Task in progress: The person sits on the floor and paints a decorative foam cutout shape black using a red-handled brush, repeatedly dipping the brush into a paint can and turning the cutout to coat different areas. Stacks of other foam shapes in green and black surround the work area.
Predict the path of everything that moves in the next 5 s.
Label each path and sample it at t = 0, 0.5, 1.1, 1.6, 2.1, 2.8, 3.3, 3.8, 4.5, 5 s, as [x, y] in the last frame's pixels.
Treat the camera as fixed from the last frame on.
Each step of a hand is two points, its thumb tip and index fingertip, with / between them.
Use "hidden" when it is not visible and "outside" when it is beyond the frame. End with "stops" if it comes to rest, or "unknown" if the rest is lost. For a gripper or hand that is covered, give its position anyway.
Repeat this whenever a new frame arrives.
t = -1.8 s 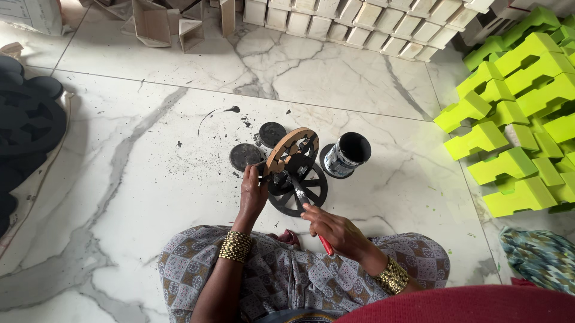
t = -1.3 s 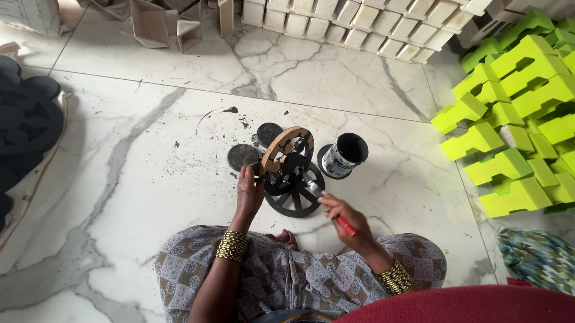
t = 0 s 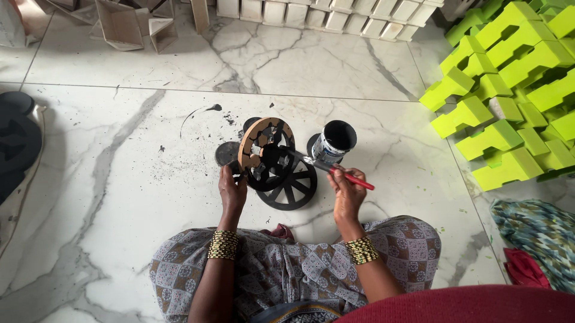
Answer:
red-handled paintbrush: [329, 168] [333, 167] [316, 169] [318, 172] [319, 169] [345, 159] [329, 146] [355, 150] [367, 120] [397, 143]
round tan-and-black decorative cutout: [267, 153] [270, 154] [275, 154] [275, 155] [277, 156] [275, 153] [274, 152] [273, 151] [294, 135] [296, 153]
left hand: [244, 176]/[236, 166] [245, 175]/[237, 166] [249, 173]/[245, 161] [249, 174]/[245, 161] [249, 173]/[246, 160] [247, 171]/[242, 162] [247, 172]/[242, 161] [247, 172]/[240, 160] [267, 153]/[264, 141] [276, 178]/[270, 168]
right hand: [338, 174]/[344, 174] [337, 170]/[342, 170] [322, 176]/[319, 178] [329, 180]/[325, 184] [330, 174]/[327, 177] [341, 161]/[347, 161] [331, 151]/[336, 151] [358, 152]/[364, 151] [363, 121]/[366, 119] [409, 141]/[413, 145]

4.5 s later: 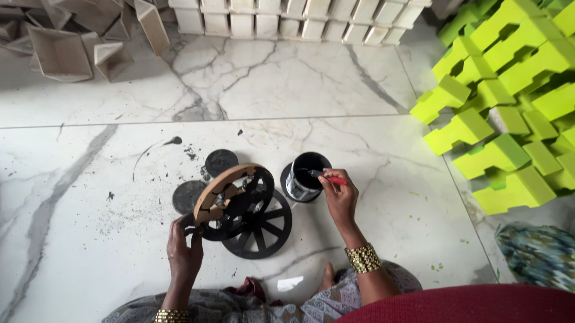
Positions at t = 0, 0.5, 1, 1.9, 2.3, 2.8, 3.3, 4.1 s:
red-handled paintbrush: [327, 177] [370, 201] [375, 217] [296, 207] [306, 214] [304, 220] [283, 232] [283, 231]
round tan-and-black decorative cutout: [234, 201] [234, 229] [243, 252] [228, 226] [226, 227] [223, 225] [216, 219] [219, 219]
left hand: [198, 230]/[190, 216] [208, 265]/[198, 254] [211, 283]/[200, 270] [206, 261]/[194, 248] [200, 260]/[190, 247] [196, 258]/[185, 245] [188, 249]/[177, 239] [191, 249]/[179, 237]
right hand: [322, 178]/[326, 176] [385, 199]/[391, 203] [399, 223]/[396, 220] [311, 210]/[318, 210] [313, 210]/[320, 212] [312, 214]/[318, 216] [283, 229]/[289, 228] [284, 232]/[290, 230]

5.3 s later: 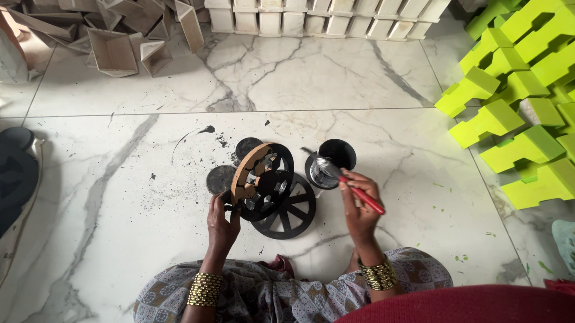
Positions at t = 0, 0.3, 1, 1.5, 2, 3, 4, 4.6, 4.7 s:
red-handled paintbrush: [344, 179] [354, 173] [348, 163] [375, 175] [350, 175] [304, 191] [297, 193] [287, 204] [298, 191]
right hand: [344, 185]/[350, 183] [351, 174]/[356, 173] [346, 159]/[351, 159] [387, 178]/[390, 180] [370, 177]/[369, 177] [311, 195]/[315, 191] [303, 200]/[307, 198] [291, 211]/[293, 211] [301, 202]/[304, 200]

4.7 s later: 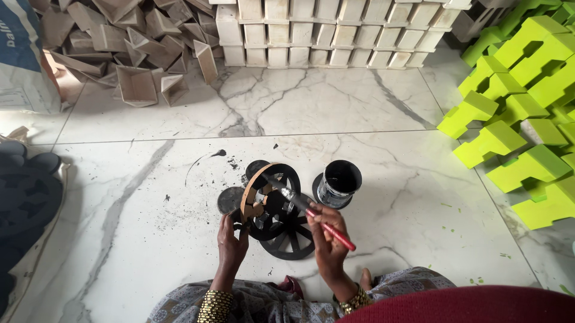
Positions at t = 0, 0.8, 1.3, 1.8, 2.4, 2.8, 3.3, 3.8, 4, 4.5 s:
red-handled paintbrush: [309, 211] [293, 225] [297, 216] [299, 216] [314, 210] [305, 216] [295, 220] [311, 212] [317, 206] [326, 197]
round tan-and-black decorative cutout: [270, 201] [270, 198] [271, 200] [270, 199] [270, 199] [271, 200] [269, 198] [271, 198] [275, 201] [282, 203]
right hand: [312, 222]/[314, 220] [298, 234]/[301, 233] [299, 230]/[303, 229] [301, 221]/[304, 221] [312, 217]/[317, 217] [304, 225]/[307, 225] [296, 227]/[298, 226] [311, 219]/[314, 218] [316, 211]/[321, 210] [325, 200]/[328, 197]

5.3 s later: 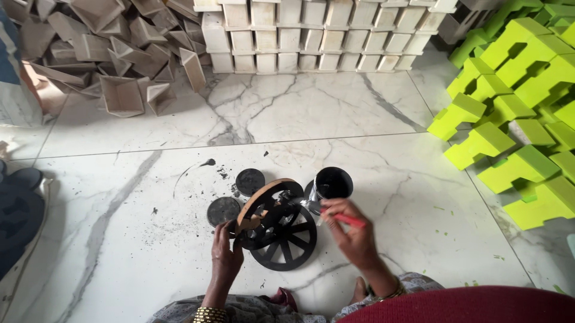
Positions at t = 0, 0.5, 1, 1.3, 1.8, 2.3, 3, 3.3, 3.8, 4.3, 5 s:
red-handled paintbrush: [327, 212] [355, 185] [368, 182] [384, 191] [328, 212] [320, 219] [315, 225] [318, 215] [326, 206] [333, 201] [320, 207]
left hand: [237, 238]/[233, 222] [240, 233]/[232, 220] [242, 238]/[237, 222] [248, 242]/[241, 226] [252, 240]/[243, 224] [252, 239]/[244, 224] [251, 238]/[243, 223] [252, 239]/[246, 224] [243, 243]/[241, 224] stops
right hand: [326, 211]/[327, 211] [352, 186]/[356, 183] [371, 181]/[377, 180] [399, 189]/[405, 189] [328, 215]/[334, 213] [319, 223]/[325, 221] [312, 231]/[316, 229] [316, 219]/[324, 215] [324, 205]/[330, 201] [336, 197]/[344, 195] [320, 206]/[327, 204]

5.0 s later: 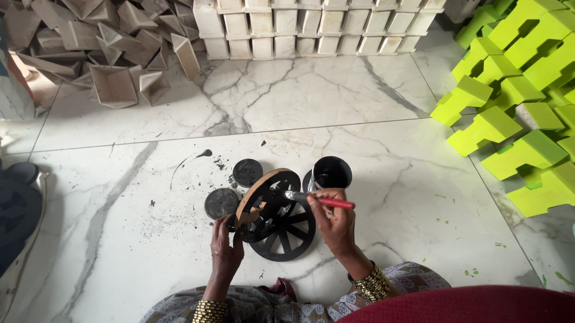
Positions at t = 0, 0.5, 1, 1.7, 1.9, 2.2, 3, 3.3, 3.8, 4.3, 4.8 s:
red-handled paintbrush: [313, 198] [319, 200] [315, 199] [313, 203] [311, 207] [360, 183] [352, 173] [386, 183] [392, 199] [360, 190] [325, 201]
left hand: [237, 231]/[233, 215] [238, 232]/[233, 216] [237, 230]/[232, 217] [232, 225]/[226, 214] [231, 227]/[225, 215] [230, 226]/[223, 214] [229, 226]/[222, 213] [231, 230]/[225, 217] [228, 237]/[222, 225] [233, 229]/[226, 218] [229, 230]/[222, 218]
right hand: [313, 198]/[320, 195] [317, 199]/[324, 196] [316, 202]/[321, 198] [314, 209]/[318, 212] [313, 211]/[315, 212] [363, 187]/[370, 186] [353, 173]/[358, 172] [402, 181]/[410, 182] [405, 200]/[414, 202] [383, 193]/[385, 192] [335, 201]/[341, 199]

